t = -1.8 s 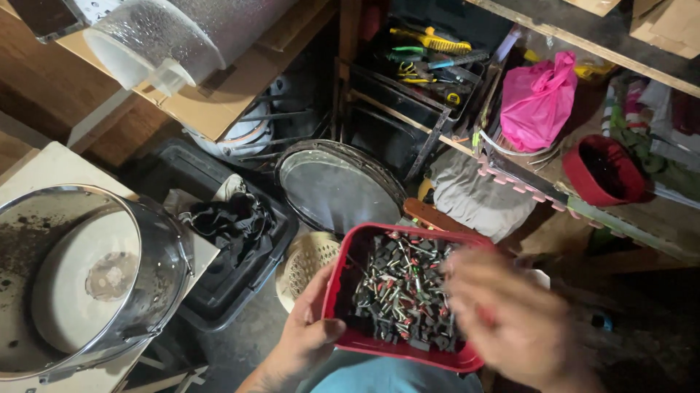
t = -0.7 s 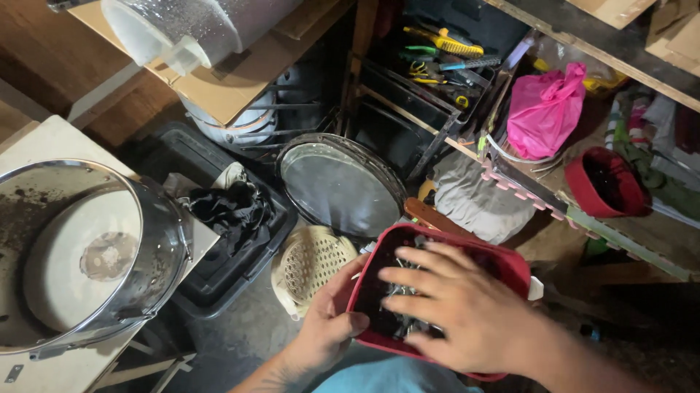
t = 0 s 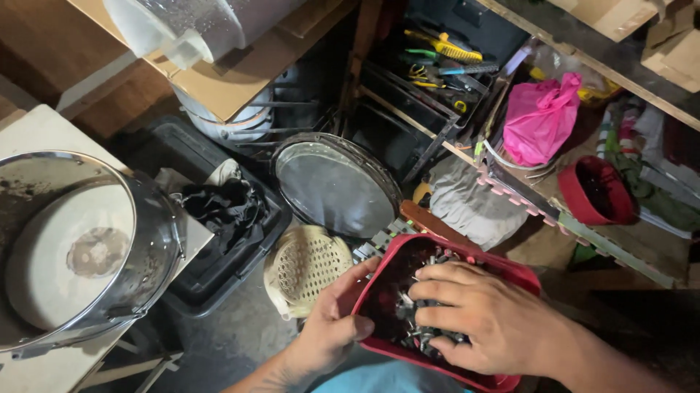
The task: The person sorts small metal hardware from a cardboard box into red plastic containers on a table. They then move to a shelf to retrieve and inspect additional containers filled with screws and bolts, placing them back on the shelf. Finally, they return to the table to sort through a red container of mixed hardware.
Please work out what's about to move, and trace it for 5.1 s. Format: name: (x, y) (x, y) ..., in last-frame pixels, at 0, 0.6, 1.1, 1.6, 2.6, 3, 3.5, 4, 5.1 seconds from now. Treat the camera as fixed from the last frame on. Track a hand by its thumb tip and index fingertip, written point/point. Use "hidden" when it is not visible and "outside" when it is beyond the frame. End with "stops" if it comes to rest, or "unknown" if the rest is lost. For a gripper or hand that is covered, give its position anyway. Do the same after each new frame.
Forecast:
red plastic container of mixed screws and black hardware: (444, 310) (447, 304) (442, 305) (442, 313) (432, 307) (429, 302) (428, 298) (429, 306) (419, 301)
left hand: (371, 327)/(381, 263) (368, 322)/(381, 255) (357, 323)/(376, 251) (350, 328)/(368, 257) (352, 324)/(364, 253) (355, 318)/(366, 250) (357, 316)/(366, 249) (356, 327)/(362, 257) (342, 321)/(356, 259)
right hand: (431, 341)/(419, 324) (460, 327)/(443, 321) (452, 327)/(434, 320) (394, 354)/(359, 301) (427, 343)/(399, 315) (429, 338)/(398, 313) (428, 332)/(399, 315) (402, 335)/(385, 290) (423, 329)/(394, 317)

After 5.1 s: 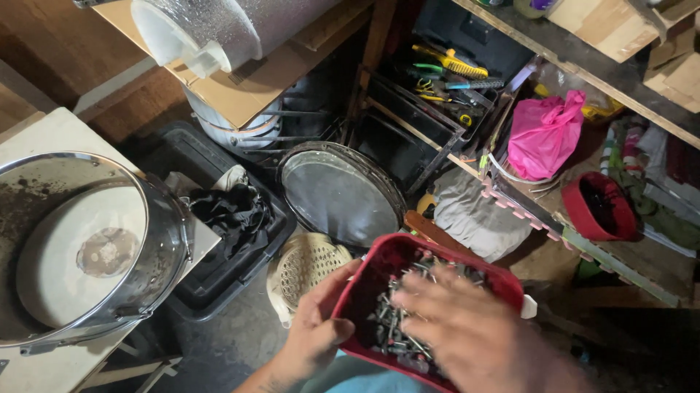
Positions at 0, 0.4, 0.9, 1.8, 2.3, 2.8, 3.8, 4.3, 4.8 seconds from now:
red plastic container of mixed screws and black hardware: (427, 309) (363, 285) (306, 312) (227, 388) outside outside outside outside outside
left hand: (350, 326)/(364, 266) (298, 325)/(298, 267) (261, 380)/(239, 326) outside outside outside outside outside outside
right hand: (431, 336)/(402, 323) (465, 283)/(440, 251) (357, 285)/(330, 274) (256, 335)/(223, 342) outside outside outside outside outside

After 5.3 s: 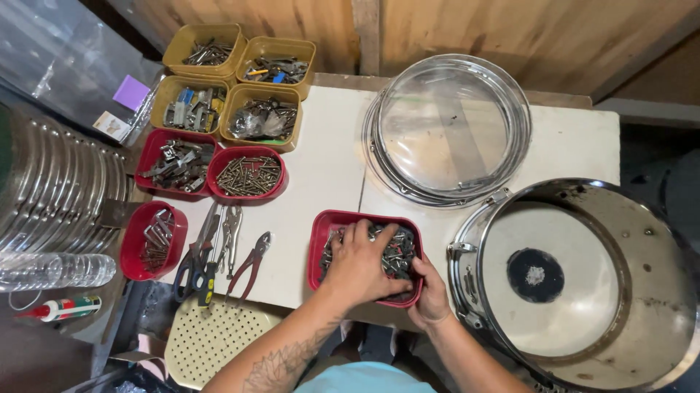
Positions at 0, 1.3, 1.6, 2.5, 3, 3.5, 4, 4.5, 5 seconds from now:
red plastic container of mixed screws and black hardware: (365, 258) (405, 234) (409, 236) (400, 244) (391, 242) (393, 245) (397, 247) (398, 249) (400, 257)
left hand: (410, 287)/(393, 223) (396, 229)/(411, 205) (398, 233)/(414, 203) (435, 280)/(452, 245) (416, 270)/(430, 248) (411, 246)/(410, 236) (405, 242)/(409, 235) (403, 242)/(410, 235) (408, 273)/(431, 259)
right hand: (415, 259)/(396, 245) (461, 239)/(440, 221) (464, 239)/(443, 221) (463, 241)/(434, 242) (448, 248)/(428, 235) (450, 250)/(434, 228) (453, 250)/(435, 228) (455, 252)/(437, 230) (458, 259)/(439, 237)

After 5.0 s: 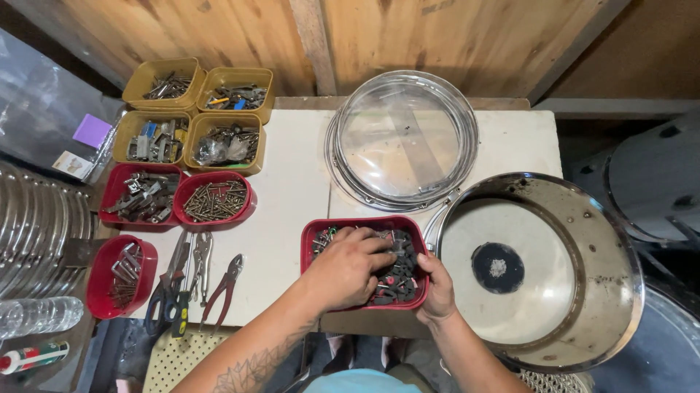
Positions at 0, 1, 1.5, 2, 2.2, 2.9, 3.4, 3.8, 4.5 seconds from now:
red plastic container of mixed screws and black hardware: (364, 263) (368, 270) (368, 273) (364, 278) (364, 278) (356, 285) (356, 288) stops
left hand: (370, 277)/(390, 262) (391, 285)/(387, 248) (387, 271)/(373, 241) (393, 285)/(395, 247) (389, 301)/(398, 270) (376, 259)/(373, 259) (358, 270)/(361, 265) (372, 269)/(368, 269) (374, 269)/(375, 267)
right hand: (418, 259)/(399, 241) (422, 267)/(401, 240) (420, 271)/(401, 249) (418, 275)/(399, 247) (418, 275)/(400, 252) (405, 284)/(388, 264) (403, 287)/(386, 263) stops

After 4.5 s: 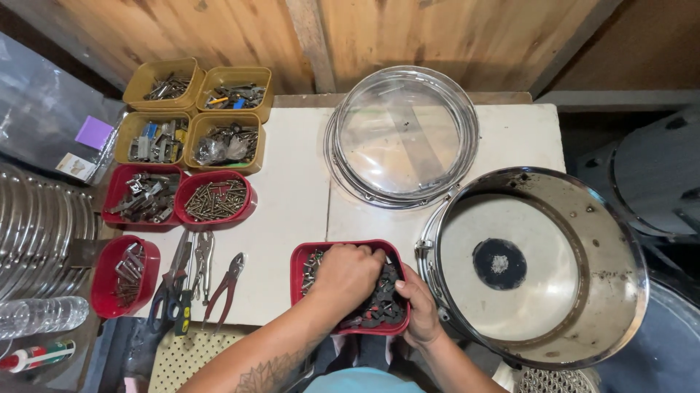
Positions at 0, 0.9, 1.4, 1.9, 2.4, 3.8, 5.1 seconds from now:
red plastic container of mixed screws and black hardware: (350, 287) (347, 289) (351, 289) (352, 290) (352, 291) (319, 302) (323, 300)
left hand: (372, 266)/(373, 264) (371, 267)/(371, 265) (338, 269)/(332, 279) (343, 279)/(347, 274) (341, 285)/(349, 272) (340, 284)/(338, 286) (326, 284)/(329, 282)
right hand: (398, 284)/(381, 262) (393, 286)/(379, 266) (397, 285)/(378, 262) (396, 284)/(376, 260) (399, 287)/(381, 262) (355, 300)/(346, 284) (388, 275)/(390, 271)

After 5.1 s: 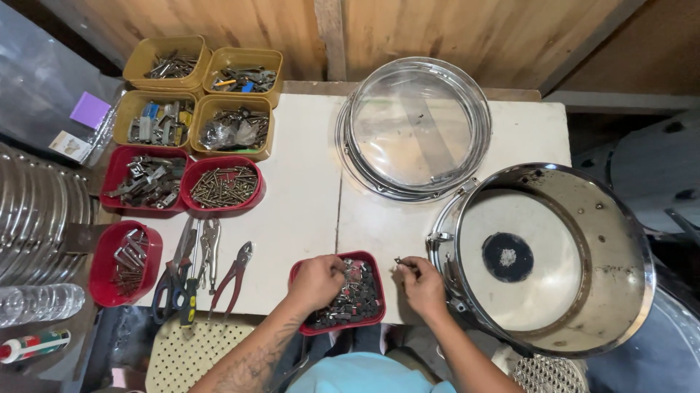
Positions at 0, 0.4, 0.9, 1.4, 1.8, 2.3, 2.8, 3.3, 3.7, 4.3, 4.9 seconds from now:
small flat dark metal plate: (400, 262) (398, 272) (403, 275) (402, 276) (402, 277) (402, 277) (400, 270) (400, 274) stops
left hand: (341, 274)/(343, 271) (348, 273)/(350, 276) (346, 276)/(348, 271) (345, 277)/(350, 273) (347, 273)/(351, 273) (352, 269)/(354, 270) (339, 267)/(343, 267) (351, 271)/(353, 273) (355, 271)/(356, 273) (354, 270)/(355, 272) (357, 269)/(357, 265)
right hand: (400, 266)/(402, 262) (400, 277)/(400, 275) (405, 281)/(405, 278) (403, 283)/(403, 280) (404, 283)/(403, 281) (403, 284)/(403, 281) (399, 277)/(400, 274) (400, 280)/(401, 278) (403, 281)/(404, 280) stops

